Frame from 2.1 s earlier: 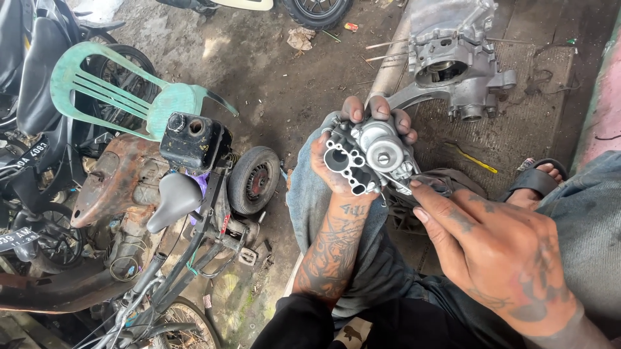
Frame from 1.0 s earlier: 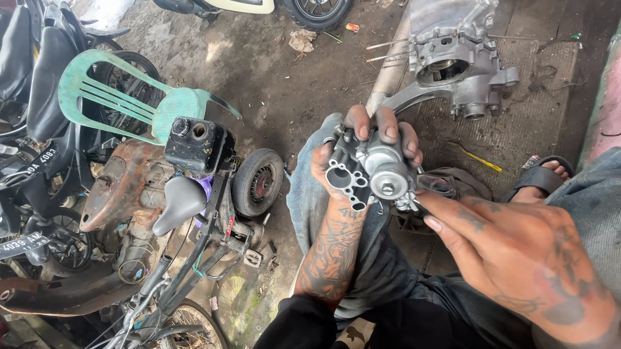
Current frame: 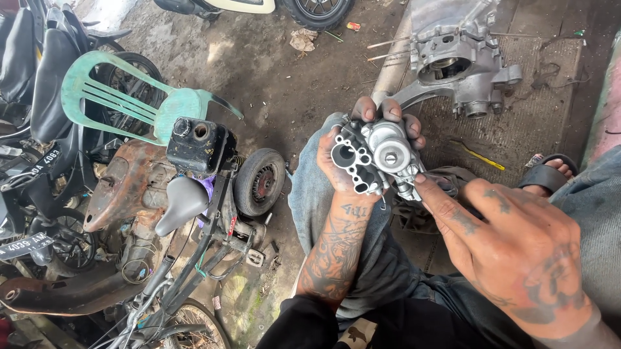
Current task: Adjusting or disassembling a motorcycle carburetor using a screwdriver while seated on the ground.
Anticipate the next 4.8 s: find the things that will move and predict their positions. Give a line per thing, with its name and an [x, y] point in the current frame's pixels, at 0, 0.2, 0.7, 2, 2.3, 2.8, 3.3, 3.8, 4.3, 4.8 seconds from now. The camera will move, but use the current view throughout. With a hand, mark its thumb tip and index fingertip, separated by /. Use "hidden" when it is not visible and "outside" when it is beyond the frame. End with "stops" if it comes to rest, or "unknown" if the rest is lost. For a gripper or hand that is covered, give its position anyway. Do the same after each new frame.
thin metal screwdriver: [409, 185] [411, 185] [415, 182] [416, 183] [407, 190] [410, 187] [407, 189] [407, 194] [456, 213] [414, 192]
right hand: [448, 206]/[424, 176] [452, 204]/[424, 177] [442, 200]/[428, 179] [450, 204]/[426, 172] [439, 212]/[426, 180] [444, 204]/[420, 179] [445, 215]/[421, 182] [454, 220]/[419, 189] [469, 225]/[426, 191] [451, 217]/[422, 187]

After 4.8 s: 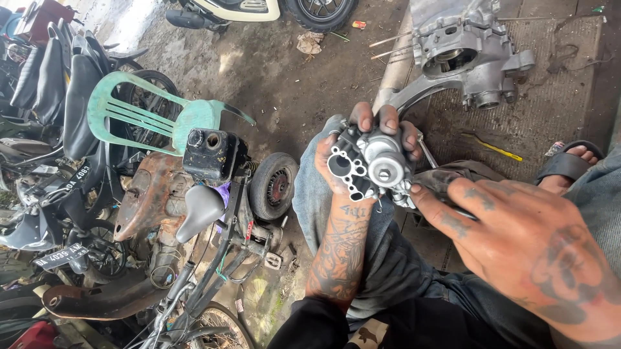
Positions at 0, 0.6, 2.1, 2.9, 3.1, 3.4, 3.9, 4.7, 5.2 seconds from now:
silver metal carburetor: [370, 167] [359, 149] [365, 165] [369, 168] [367, 168] [364, 167] [356, 154] [379, 155] [392, 164]
thin metal screwdriver: [411, 195] [388, 178] [407, 197] [409, 205] [408, 205] [406, 203] [398, 199] [419, 207] [428, 200]
left hand: [332, 139]/[361, 129] [327, 136]/[349, 119] [330, 139]/[358, 130] [335, 141]/[363, 132] [332, 142]/[358, 132] [329, 142]/[356, 131] [318, 137]/[340, 120] [335, 140]/[361, 125] [349, 142]/[378, 133]
right hand: [452, 219]/[419, 189] [431, 209]/[401, 176] [444, 220]/[418, 191] [443, 228]/[430, 207] [442, 229]/[424, 202] [440, 223]/[424, 200] [422, 217]/[417, 191] [442, 214]/[444, 205] [450, 195]/[458, 196]

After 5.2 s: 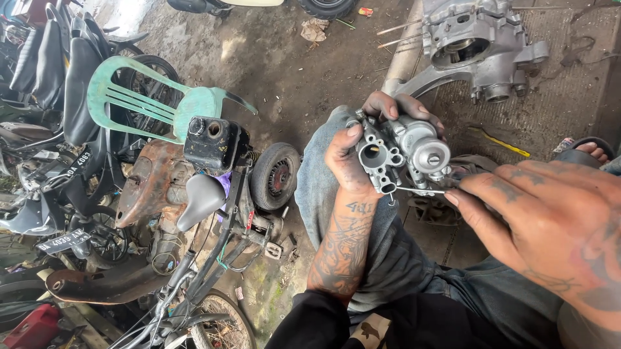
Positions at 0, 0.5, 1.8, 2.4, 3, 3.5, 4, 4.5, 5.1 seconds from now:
silver metal carburetor: [401, 153] [411, 153] [399, 149] [385, 159] [375, 163] [373, 168] [380, 165] [390, 165] [404, 168]
thin metal screwdriver: [439, 192] [448, 188] [444, 182] [432, 185] [420, 188] [421, 193] [424, 196] [433, 200] [445, 204]
left hand: [356, 130]/[387, 120] [373, 124]/[405, 116] [358, 118]/[394, 112] [343, 128]/[379, 118] [337, 133]/[368, 126] [339, 139]/[367, 134] [348, 131]/[382, 127] [361, 129]/[397, 129] [374, 129]/[409, 132]
right hand: [463, 187]/[472, 187] [472, 183]/[480, 181] [468, 177]/[486, 187] [456, 179]/[455, 176] [451, 197]/[433, 181] [448, 205]/[437, 192] [453, 213]/[438, 198] [461, 208]/[452, 201] [482, 212]/[466, 202]

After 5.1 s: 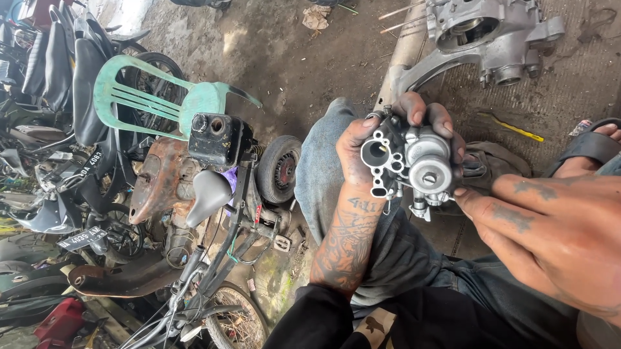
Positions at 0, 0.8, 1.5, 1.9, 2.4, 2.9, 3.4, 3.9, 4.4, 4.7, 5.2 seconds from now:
silver metal carburetor: [405, 162] [408, 164] [400, 127] [380, 126] [370, 129] [371, 131] [360, 131] [374, 128] [375, 130] [392, 123] [403, 114]
thin metal screwdriver: [449, 198] [439, 204] [444, 185] [425, 181] [398, 165] [402, 164] [401, 175] [413, 173] [431, 153] [503, 168] [441, 157]
left hand: [372, 121]/[409, 123] [376, 124]/[414, 127] [358, 120]/[374, 95] [343, 138]/[343, 113] [333, 145]/[337, 126] [342, 145]/[343, 131] [330, 145]/[332, 133] [334, 138]/[339, 125] [330, 134]/[338, 120] [342, 112]/[358, 97] [360, 94]/[385, 84]
right hand: [489, 206]/[471, 196] [476, 212]/[465, 201] [476, 195]/[475, 190] [463, 200]/[454, 177] [461, 193]/[416, 157] [463, 196]/[420, 157] [457, 212]/[415, 168] [466, 189]/[432, 162] [481, 169]/[450, 141] [532, 182]/[515, 165] [462, 167]/[461, 155]

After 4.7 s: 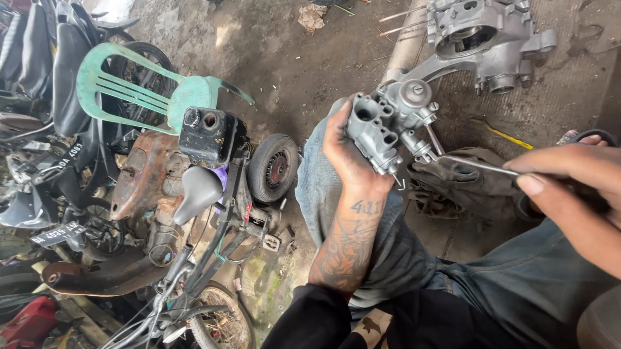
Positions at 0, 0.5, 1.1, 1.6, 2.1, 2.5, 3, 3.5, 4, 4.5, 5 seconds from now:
silver metal carburetor: [391, 124] [403, 116] [400, 96] [400, 90] [403, 90] [403, 89] [405, 90] [407, 90] stops
thin metal screwdriver: [500, 171] [443, 157] [462, 139] [429, 141] stops
left hand: [343, 110]/[358, 96] [361, 93]/[387, 85] [367, 92]/[391, 71] [367, 90]/[391, 70] [371, 91]/[398, 72] [371, 92]/[398, 71] [374, 91]/[401, 73] stops
right hand: [527, 185]/[512, 168] [464, 167]/[463, 155] [484, 155]/[482, 139] [446, 151]/[445, 138] [447, 149]/[443, 136] [453, 148]/[442, 132] [453, 145]/[447, 131] [451, 147]/[445, 133] [451, 150]/[446, 135] [450, 149]/[444, 136] [452, 146]/[439, 131]

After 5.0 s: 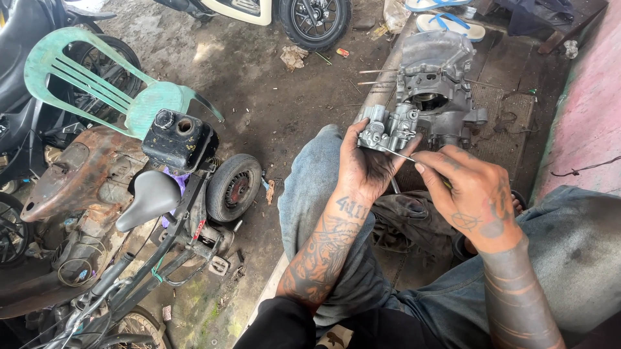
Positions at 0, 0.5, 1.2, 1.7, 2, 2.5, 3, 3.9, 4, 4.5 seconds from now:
silver metal carburetor: [388, 128] [390, 128] [390, 128] [369, 125] [363, 128] stops
thin metal screwdriver: [411, 160] [412, 161] [411, 165] [400, 170] [407, 173] [414, 177] [413, 189] [409, 179] stops
left hand: [364, 123]/[385, 115] [368, 123]/[388, 114] [367, 122]/[387, 113] [348, 123]/[363, 115] [348, 130]/[352, 122] [351, 134]/[346, 125] [355, 138]/[339, 126] [360, 144]/[335, 137] [361, 144]/[335, 135] [356, 144]/[337, 131]
right hand: [426, 167]/[417, 153] [428, 169]/[420, 155] [427, 174]/[422, 161] [416, 186]/[409, 167] [423, 185]/[415, 171] [430, 190]/[423, 173] [436, 205]/[424, 185] [433, 195]/[420, 175] [435, 194]/[422, 175] [439, 196]/[425, 177]

